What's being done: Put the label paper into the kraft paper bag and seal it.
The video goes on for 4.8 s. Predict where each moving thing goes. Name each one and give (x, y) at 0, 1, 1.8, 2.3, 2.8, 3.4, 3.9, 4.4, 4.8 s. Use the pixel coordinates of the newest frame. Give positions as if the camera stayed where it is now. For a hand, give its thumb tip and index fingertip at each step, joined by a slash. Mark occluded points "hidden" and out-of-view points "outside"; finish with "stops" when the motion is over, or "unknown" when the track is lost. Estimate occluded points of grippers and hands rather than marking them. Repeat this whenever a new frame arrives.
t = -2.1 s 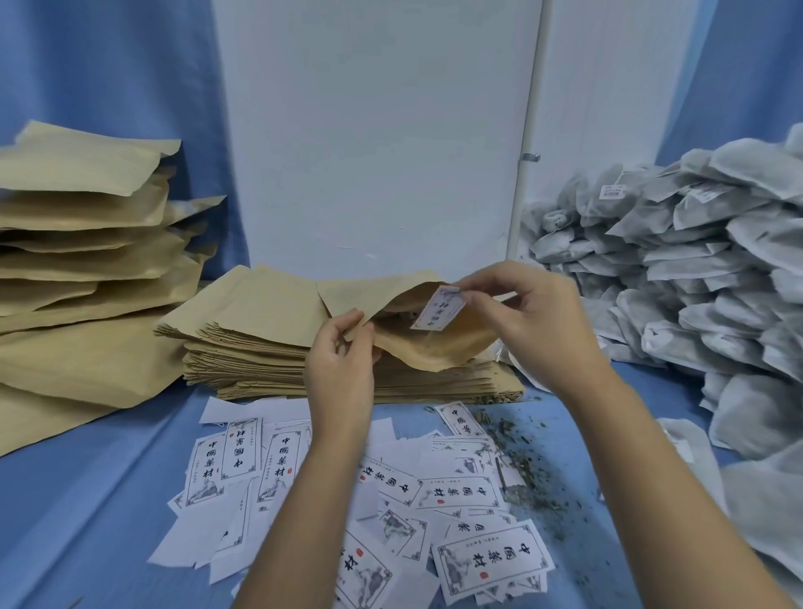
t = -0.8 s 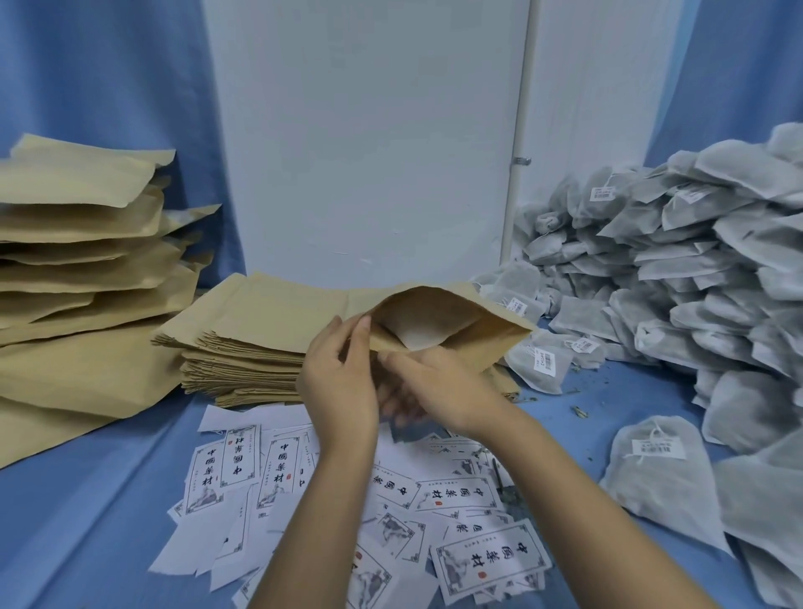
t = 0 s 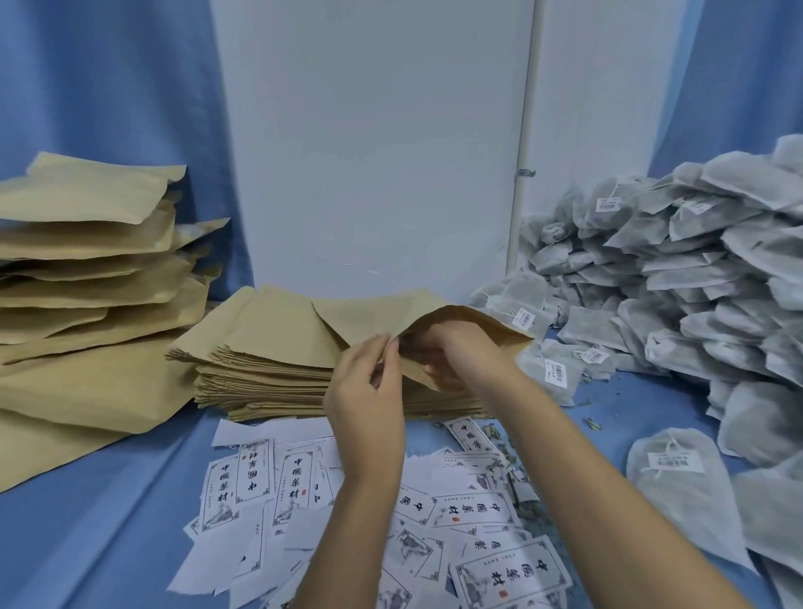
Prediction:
kraft paper bag: (408, 326) (416, 325) (413, 328) (417, 328) (409, 329) (392, 334) (373, 337) (344, 336) (330, 338)
left hand: (390, 347)/(389, 332) (408, 358)/(407, 367) (401, 367)/(405, 381) (392, 369)/(378, 374) (370, 361)/(361, 368) (386, 362)/(384, 374) (405, 364)/(401, 383) (395, 366)/(387, 379) (392, 373)/(382, 386)
right hand: (418, 339)/(406, 347) (403, 341)/(399, 383) (402, 363)/(409, 380) (427, 362)/(442, 376) (423, 362)/(432, 376) (415, 361)/(430, 378) (413, 368)/(426, 381) (410, 371)/(423, 384) (403, 375)/(419, 387)

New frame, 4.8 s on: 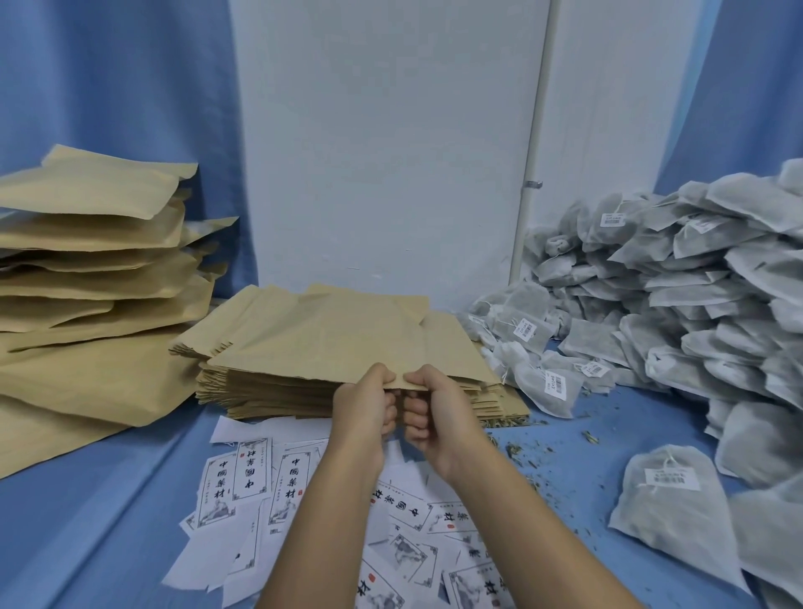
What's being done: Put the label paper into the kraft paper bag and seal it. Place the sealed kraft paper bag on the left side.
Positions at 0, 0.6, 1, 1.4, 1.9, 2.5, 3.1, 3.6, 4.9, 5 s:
kraft paper bag: (333, 340) (346, 340) (381, 341) (382, 342) (360, 345) (273, 299) (17, 162) (11, 148) (78, 158) (78, 158)
kraft paper bag: hidden hidden hidden hidden hidden (429, 345) (429, 345) (429, 345) (368, 341) (367, 345)
left hand: (392, 378)/(382, 390) (397, 372)/(403, 396) (375, 367)/(386, 388) (330, 370)/(333, 387) (264, 372)/(297, 378) (286, 326)/(280, 303) (66, 216)/(77, 218) (43, 199)/(43, 192) (258, 367)/(288, 363) (263, 343)/(295, 341)
right hand: (403, 380)/(419, 393) (402, 371)/(418, 393) (418, 367)/(429, 391) (425, 369)/(440, 392) (415, 374)/(431, 396) (351, 349)/(350, 343) (137, 211)/(132, 216) (127, 202)/(138, 198) (420, 368)/(398, 360) (432, 378)/(406, 371)

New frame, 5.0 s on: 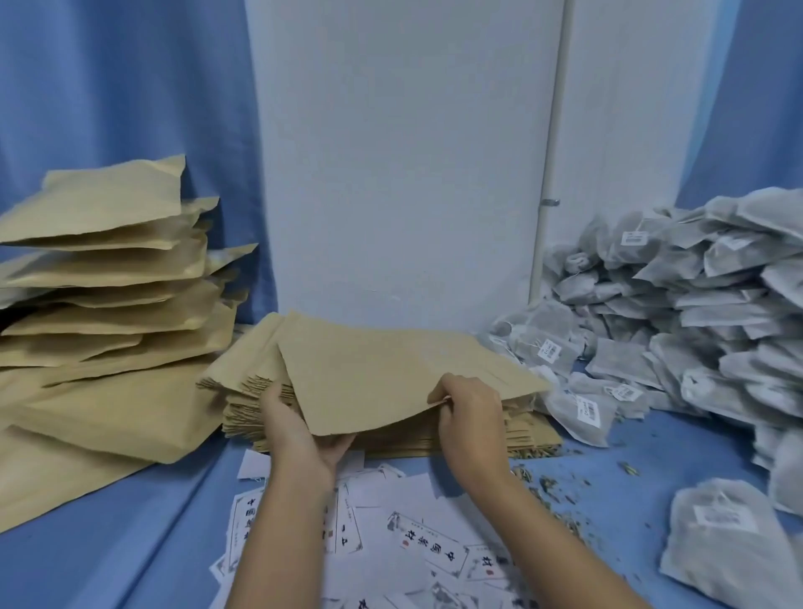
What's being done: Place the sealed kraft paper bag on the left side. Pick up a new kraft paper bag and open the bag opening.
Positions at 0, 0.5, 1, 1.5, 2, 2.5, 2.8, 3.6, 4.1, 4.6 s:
kraft paper bag: (389, 370) (362, 288) (396, 366) (402, 372) (402, 371) (407, 366) (457, 344) (396, 370) (415, 366) (424, 373)
printed label paper: hidden hidden hidden hidden hidden hidden hidden (392, 394) (418, 394) (432, 391)
left hand: (290, 376)/(321, 373) (365, 365)/(394, 313) (414, 401)/(428, 387) (421, 418)/(429, 400) (399, 407)/(420, 385) (341, 411)/(359, 366) (389, 397)/(401, 363) (374, 410)/(353, 380) (393, 371)/(382, 345) (382, 366)/(380, 342)
right hand: (460, 408)/(434, 401) (411, 401)/(404, 368) (421, 412)/(418, 400) (431, 420)/(447, 412) (439, 409)/(434, 404) (485, 400)/(485, 393) (430, 395)/(428, 390) (474, 395)/(459, 349) (484, 377)/(484, 344) (493, 371)/(517, 347)

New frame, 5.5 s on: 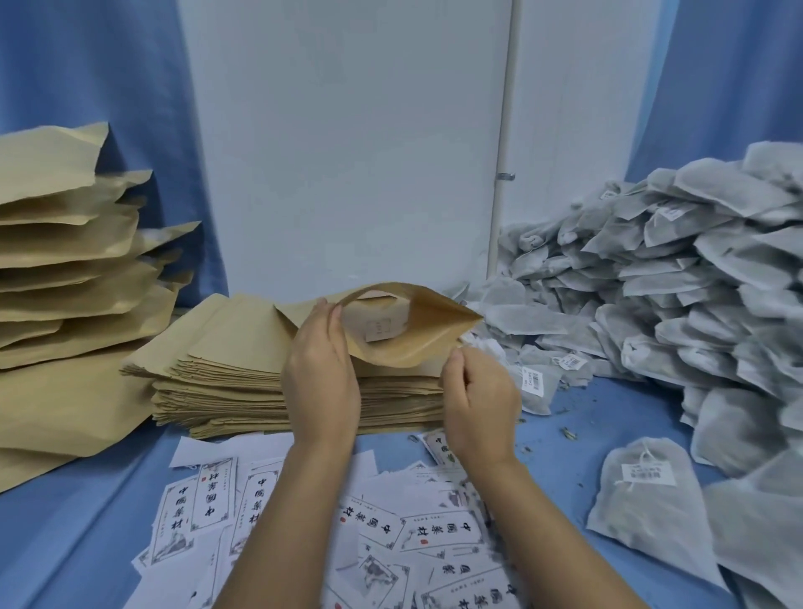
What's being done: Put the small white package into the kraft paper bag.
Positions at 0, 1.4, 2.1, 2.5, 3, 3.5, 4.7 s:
kraft paper bag: (383, 324) (387, 268) (370, 329) (395, 332) (403, 331) (433, 313) (429, 302)
small white package: (532, 383) (478, 296) (422, 337) hidden hidden hidden hidden
left hand: (335, 314)/(329, 302) (306, 279)/(310, 276) (356, 337)/(354, 314) (403, 347)/(393, 339) (421, 346)/(410, 344) (394, 306)/(397, 307) (381, 298)/(387, 296)
right hand: (459, 348)/(455, 386) (486, 299)/(477, 316) (442, 338)/(437, 336) (424, 322)/(420, 317) (395, 334)/(385, 333) (531, 335)/(516, 348) (493, 350)/(499, 314)

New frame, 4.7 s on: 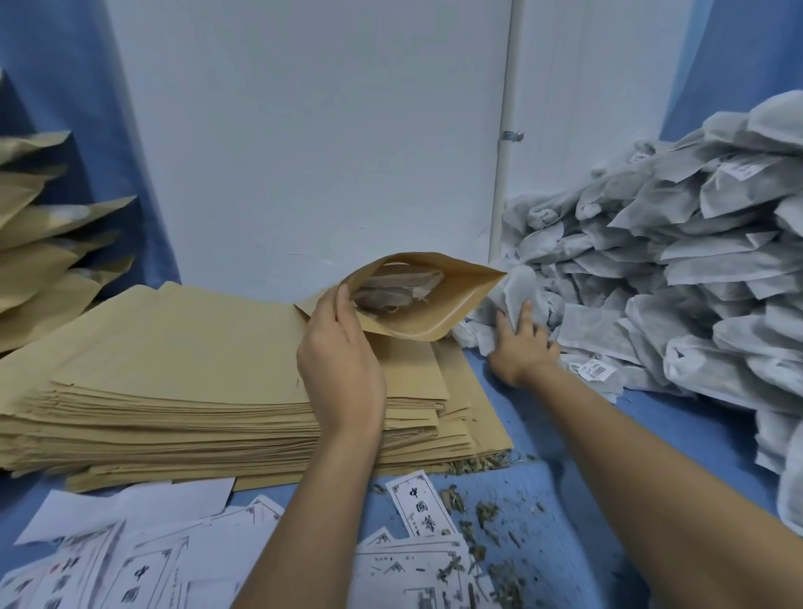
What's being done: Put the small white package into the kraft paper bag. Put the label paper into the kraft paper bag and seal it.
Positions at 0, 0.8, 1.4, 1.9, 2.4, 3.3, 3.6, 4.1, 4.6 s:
kraft paper bag: (404, 296) (340, 231) (307, 321) (357, 320) (391, 320) (424, 300) (429, 296) (405, 308) (359, 346)
small white package: (524, 301) (510, 332) (372, 364) hidden hidden hidden hidden hidden hidden
small white package: (590, 375) (590, 375) (590, 375) (590, 375) (590, 375) (575, 366) (499, 372) (427, 317) hidden
left hand: (333, 293)/(347, 288) (220, 246)/(249, 246) (326, 328)/(326, 315) (367, 341)/(364, 312) (376, 328)/(369, 306) (355, 294)/(368, 290) (352, 279)/(375, 286) (377, 313)/(381, 300) (341, 369)/(350, 329)
right hand: (495, 352)/(502, 307) (499, 293)/(530, 272) (430, 310)/(438, 318) (408, 330)/(388, 339) (395, 323)/(386, 353) (546, 363)/(556, 342) (518, 335)/(509, 331) (446, 307)/(443, 288) (389, 305)/(386, 295)

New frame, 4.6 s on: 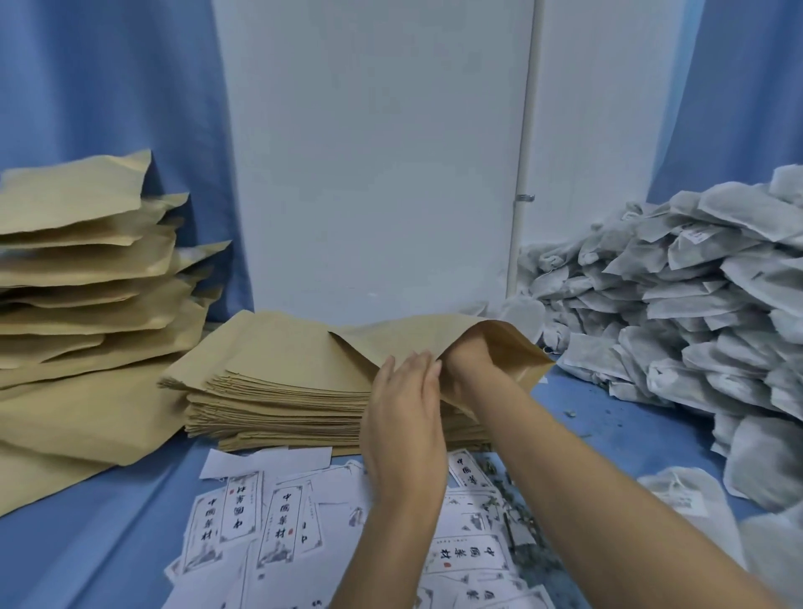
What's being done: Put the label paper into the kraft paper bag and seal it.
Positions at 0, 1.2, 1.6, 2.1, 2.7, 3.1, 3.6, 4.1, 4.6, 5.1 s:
kraft paper bag: (437, 349) (421, 359) (424, 362) (420, 365) (413, 366) (403, 365) (383, 370) (368, 370) (343, 368) (321, 370)
left hand: (430, 361)/(428, 340) (406, 402)/(406, 420) (390, 401)/(392, 418) (389, 399)/(383, 411) (373, 394)/(360, 405) (380, 397)/(372, 409) (383, 398)/(377, 411) (395, 398)/(389, 417) (397, 402)/(396, 419) (381, 406)/(380, 421)
right hand: (440, 327)/(435, 321) (399, 392)/(399, 412) (398, 397)/(400, 412) (408, 393)/(423, 410) (412, 394)/(428, 407) (410, 394)/(423, 407) (405, 396)/(412, 413) (407, 402)/(416, 412) (411, 402)/(410, 418) (396, 406)/(399, 416)

